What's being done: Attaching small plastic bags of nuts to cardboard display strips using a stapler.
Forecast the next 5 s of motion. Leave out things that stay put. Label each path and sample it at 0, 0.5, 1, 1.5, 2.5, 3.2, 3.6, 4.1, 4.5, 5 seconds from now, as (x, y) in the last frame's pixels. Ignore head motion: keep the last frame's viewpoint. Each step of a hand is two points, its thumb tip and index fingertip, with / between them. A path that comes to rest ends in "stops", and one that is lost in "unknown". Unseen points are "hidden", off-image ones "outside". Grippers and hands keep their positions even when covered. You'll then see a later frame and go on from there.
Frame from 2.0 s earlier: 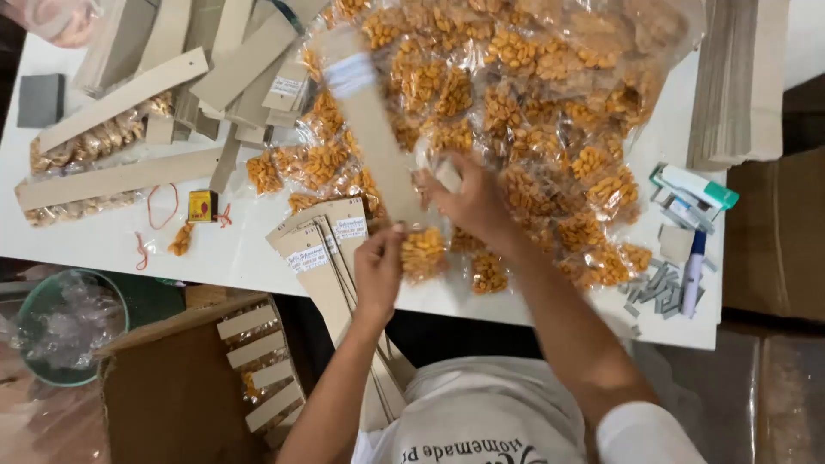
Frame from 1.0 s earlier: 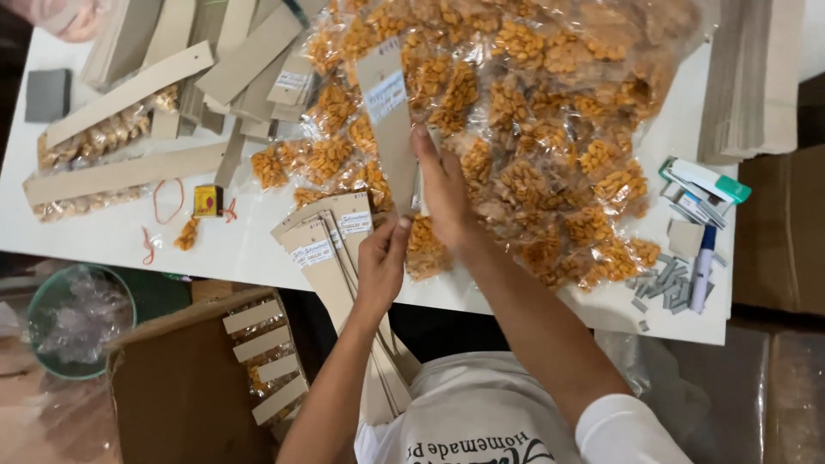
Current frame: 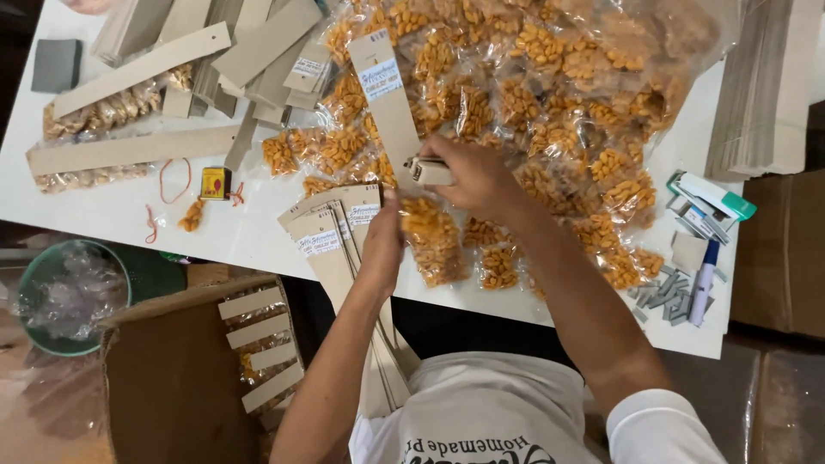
small beige stapler: (429, 170) (460, 126) (454, 159) (531, 158) (455, 131) (538, 86) (465, 146) (466, 131) (516, 119) (508, 152)
labelled cardboard display strip: (405, 155) (403, 156) (403, 166) (401, 166) (414, 163) (418, 170) (431, 173) (445, 189) (410, 192) (416, 198)
small clear bag of nuts: hidden hidden hidden hidden hidden hidden (430, 201) (455, 221) (426, 212) (425, 212)
left hand: (401, 170)/(412, 192) (404, 199)/(423, 221) (412, 199)/(428, 216) (400, 192)/(410, 188) (410, 187)/(423, 210) (417, 185)/(409, 172) (399, 163)/(427, 165) (446, 196)/(439, 227) (401, 184)/(412, 203) (394, 186)/(395, 176)
right hand: (419, 190)/(426, 162) (433, 115)/(434, 135) (432, 172)/(458, 149) (512, 164)/(526, 147) (423, 145)/(439, 146) (541, 73)/(548, 64) (448, 160)/(452, 154) (456, 71)/(439, 97) (506, 138)/(524, 110) (478, 171)/(482, 159)

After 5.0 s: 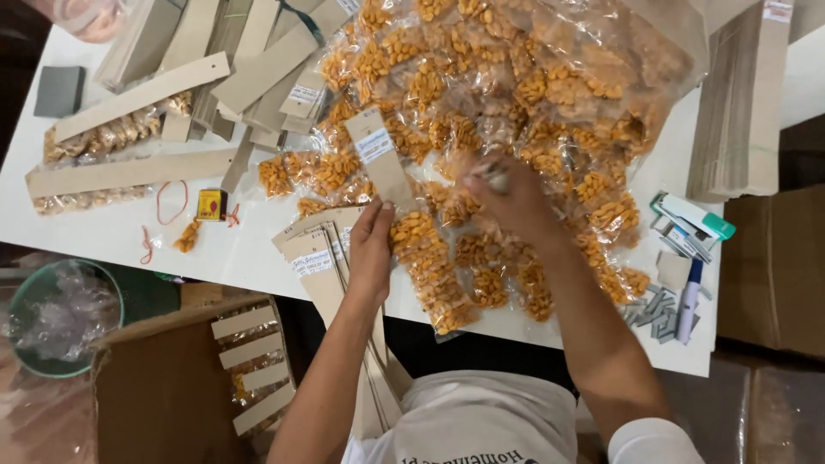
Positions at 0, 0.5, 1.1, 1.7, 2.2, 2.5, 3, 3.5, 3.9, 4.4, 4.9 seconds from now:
small beige stapler: (492, 175) (442, 158) (493, 138) (432, 148) (441, 125) (447, 158) (445, 231) (439, 234) (437, 196) (610, 30) (546, 19)
labelled cardboard display strip: (406, 219) (419, 217) (432, 220) (420, 219) (426, 227) (437, 225) outside (204, 441) hidden hidden hidden
small clear bag of nuts: (454, 200) (423, 217) (438, 218) hidden hidden hidden hidden hidden hidden hidden hidden
small clear bag of nuts: hidden hidden hidden (409, 201) (425, 207) (434, 233) outside hidden hidden hidden hidden
left hand: (383, 208)/(385, 197) (405, 190)/(416, 219) (415, 205)/(430, 218) (373, 165)/(400, 163) (402, 198)/(411, 223) (423, 225)/(434, 198) outside (104, 360)/(146, 323) (347, 240)/(322, 207) (399, 235)/(376, 198) (400, 227)/(379, 192)
right hand: (464, 193)/(469, 181) (417, 178)/(431, 168) (468, 134)/(500, 126) (422, 163)/(424, 138) (430, 99)/(412, 131) (464, 122)/(429, 151) (439, 228)/(437, 215) (437, 230)/(431, 218) (431, 206)/(429, 185) (620, 17)/(615, 1) (524, 14)/outside

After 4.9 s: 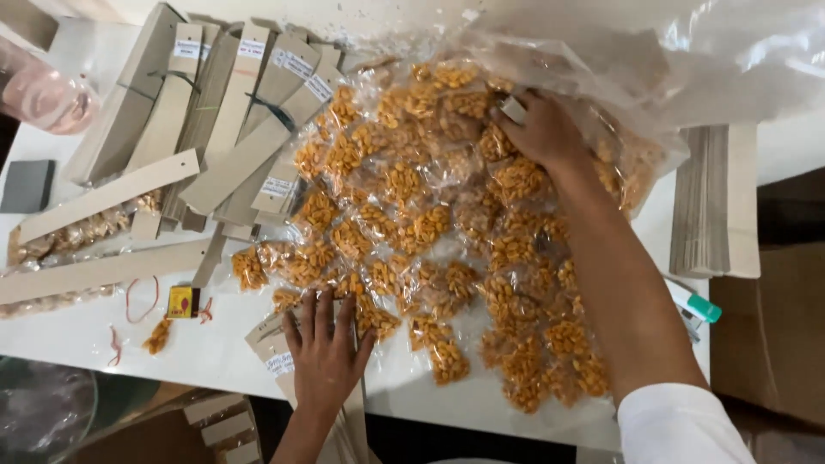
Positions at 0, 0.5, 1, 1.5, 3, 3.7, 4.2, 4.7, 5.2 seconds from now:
small beige stapler: (513, 111) (465, 188) (472, 313) (355, 313) (420, 388) (419, 447) (429, 378) (442, 349) (400, 358)
labelled cardboard display strip: hidden hidden (320, 430) (318, 449) (335, 428) (280, 378) (360, 261) (347, 265) (354, 253)
small clear bag of nuts: hidden hidden hidden hidden (386, 383) (392, 412) (394, 412) (399, 402) (387, 383)
left hand: (374, 331)/(351, 296) (373, 342)/(347, 314) outside outside outside outside/(301, 455) (350, 393)/(399, 396) (374, 386)/(384, 365) (378, 379)/(345, 341)
right hand: (490, 110)/(511, 89) (452, 208)/(453, 175) (451, 306)/(449, 300) (318, 305)/(327, 263) (432, 366)/(422, 365) (429, 420)/(418, 423) (408, 389)/(416, 372) (400, 363)/(416, 334) (392, 318)/(371, 309)

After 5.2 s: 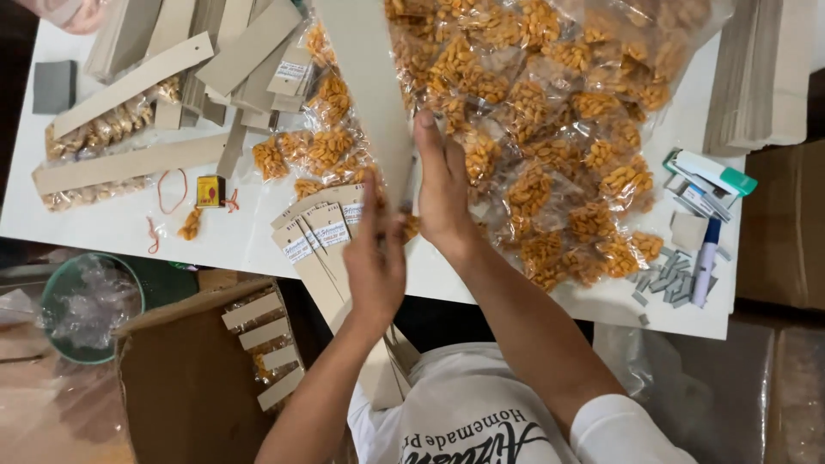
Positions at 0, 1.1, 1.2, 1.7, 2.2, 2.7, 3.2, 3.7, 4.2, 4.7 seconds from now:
small beige stapler: (420, 174) (438, 159) (440, 151) (400, 161) (456, 141) (424, 124) (498, 155) (434, 167) (436, 167) (467, 141)
labelled cardboard display strip: (371, 90) (359, 84) (364, 85) (365, 95) (318, 91) (361, 92) (344, 114) (378, 109) (412, 121) (361, 141)
small clear bag of nuts: hidden hidden hidden hidden (401, 198) (408, 210) (411, 219) hidden hidden hidden
small clear bag of nuts: hidden hidden hidden hidden hidden hidden (463, 158) (422, 223) (428, 235) (414, 232)
left hand: (398, 219)/(365, 175) (392, 185)/(395, 211) (387, 185)/(390, 214) (391, 207)/(402, 209) (364, 185)/(369, 174) (388, 193)/(407, 208) (387, 193)/(396, 179) (410, 191)/(427, 186) (411, 221)/(423, 244) (384, 201)/(386, 192)
right hand: (411, 114)/(390, 133) (419, 173)/(423, 150) (424, 168)/(424, 146) (391, 103)/(380, 107) (423, 134)/(411, 147) (394, 104)/(382, 122) (477, 170)/(499, 157) (407, 183)/(417, 165) (425, 120)/(400, 129) (452, 152)/(460, 125)

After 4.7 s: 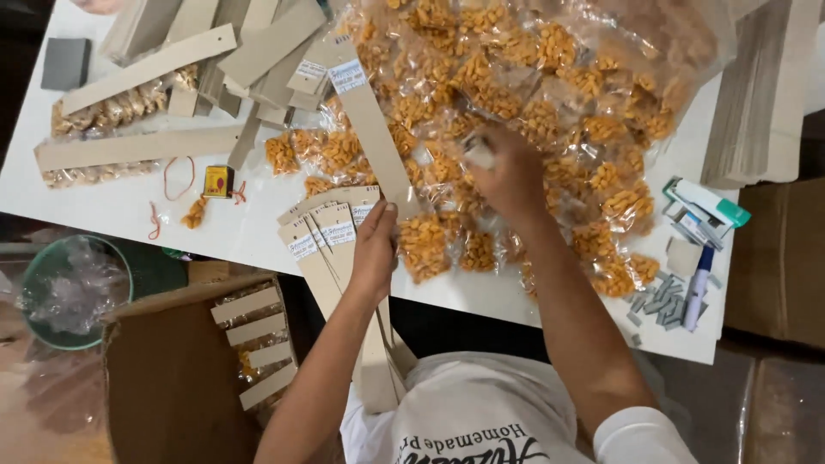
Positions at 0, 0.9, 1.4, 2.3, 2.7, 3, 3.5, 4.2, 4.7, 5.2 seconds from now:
small beige stapler: (480, 153) (443, 165) (428, 157) (447, 172) (493, 224) (537, 185) (448, 150) (452, 117) (428, 155) (403, 134)
labelled cardboard display strip: (378, 144) (396, 144) (388, 155) (413, 170) (400, 177) (397, 175) (408, 178) (380, 189) (399, 185) (400, 207)
small clear bag of nuts: hidden hidden hidden (437, 239) (434, 240) (419, 230) hidden hidden hidden hidden
small clear bag of nuts: hidden hidden hidden hidden hidden (463, 221) (430, 224) (403, 225) hidden hidden
small clear bag of nuts: hidden hidden hidden hidden hidden hidden hidden hidden (413, 210) (411, 231)
left hand: (396, 205)/(396, 197) (411, 207)/(427, 217) (401, 211)/(410, 238) (411, 222)/(428, 240) (408, 212)/(424, 206) (405, 203)/(409, 189) (405, 202)/(418, 230) (374, 206)/(370, 198) (395, 178)/(407, 189) (391, 206)/(406, 211)
right hand: (464, 163)/(474, 137) (418, 180)/(431, 172) (403, 163)/(415, 161) (438, 132)/(420, 162) (506, 242)/(508, 193) (486, 198)/(492, 182) (413, 154)/(422, 156) (438, 127)/(440, 108) (409, 172)/(420, 159) (385, 120)/(372, 142)

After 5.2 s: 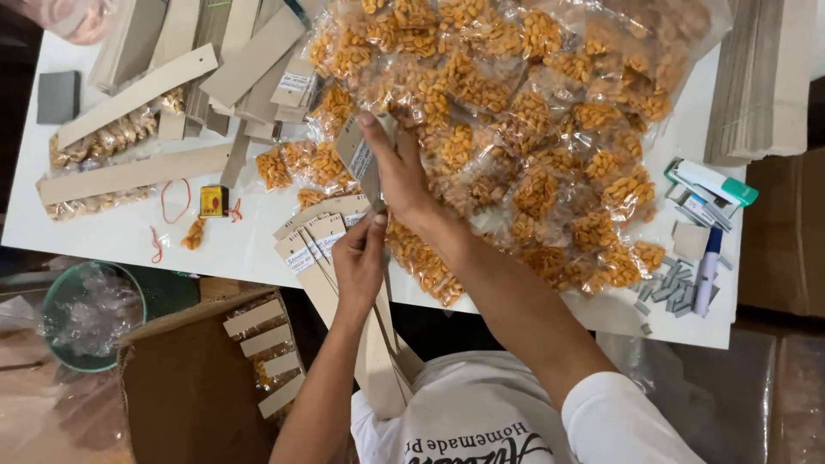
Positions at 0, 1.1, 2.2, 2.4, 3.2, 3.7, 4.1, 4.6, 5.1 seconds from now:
small beige stapler: (387, 139) (421, 102) (389, 127) (385, 120) (393, 145) (375, 127) (420, 149) (510, 203) (551, 206)
labelled cardboard display strip: (391, 213) (380, 207) (387, 205) (397, 210) (379, 222) (391, 229) (337, 240) (85, 449) hidden
small clear bag of nuts: (404, 236) (390, 216) hidden hidden hidden hidden hidden hidden hidden
small clear bag of nuts: hidden hidden hidden hidden (383, 210) (384, 214) (355, 262) hidden hidden
left hand: (381, 213)/(397, 215) (355, 199)/(349, 191) (366, 188)/(390, 196) (378, 204)/(393, 191) (309, 180)/(340, 174) (355, 202)/(379, 225) (311, 249)/(318, 285) outside/(62, 460) (248, 333)/(265, 326)
right hand: (365, 127)/(358, 149) (415, 108)/(416, 97) (363, 140)/(372, 140) (372, 100)/(375, 154) (386, 177)/(387, 157) (352, 111)/(348, 130) (427, 116)/(410, 150) (508, 160)/(491, 188) (545, 165)/(536, 186)

